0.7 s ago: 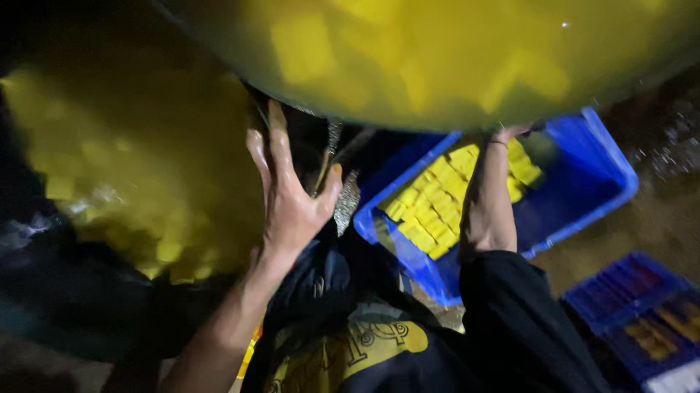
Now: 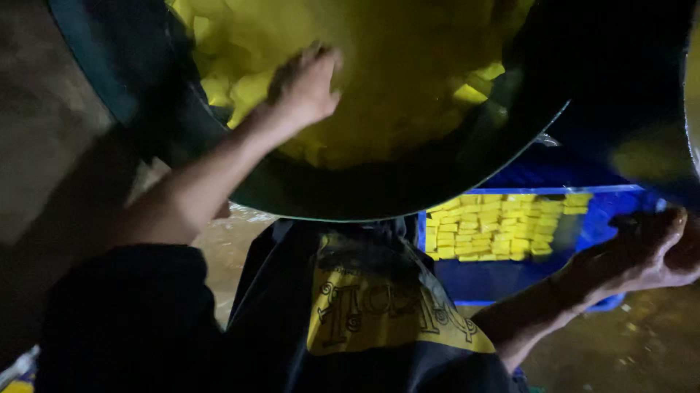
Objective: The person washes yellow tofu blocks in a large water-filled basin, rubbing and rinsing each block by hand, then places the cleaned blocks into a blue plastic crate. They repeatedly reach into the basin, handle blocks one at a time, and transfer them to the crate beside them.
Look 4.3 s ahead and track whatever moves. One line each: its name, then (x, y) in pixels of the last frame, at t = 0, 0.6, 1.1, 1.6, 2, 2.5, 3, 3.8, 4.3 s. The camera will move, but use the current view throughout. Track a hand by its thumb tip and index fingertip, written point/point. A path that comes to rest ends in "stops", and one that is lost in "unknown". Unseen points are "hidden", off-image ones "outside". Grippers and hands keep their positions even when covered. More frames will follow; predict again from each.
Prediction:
stack of yellow tofu blocks: hidden (367, 76) outside outside outside outside (347, 25) outside (560, 196)
left hand: (339, 95)/(337, 62) (363, 71)/(360, 45) outside outside outside outside (353, 4)/outside outside (521, 130)/(541, 70)
right hand: (640, 193)/(663, 191) (368, 97)/(377, 65) outside outside outside outside outside outside (535, 243)/(591, 173)

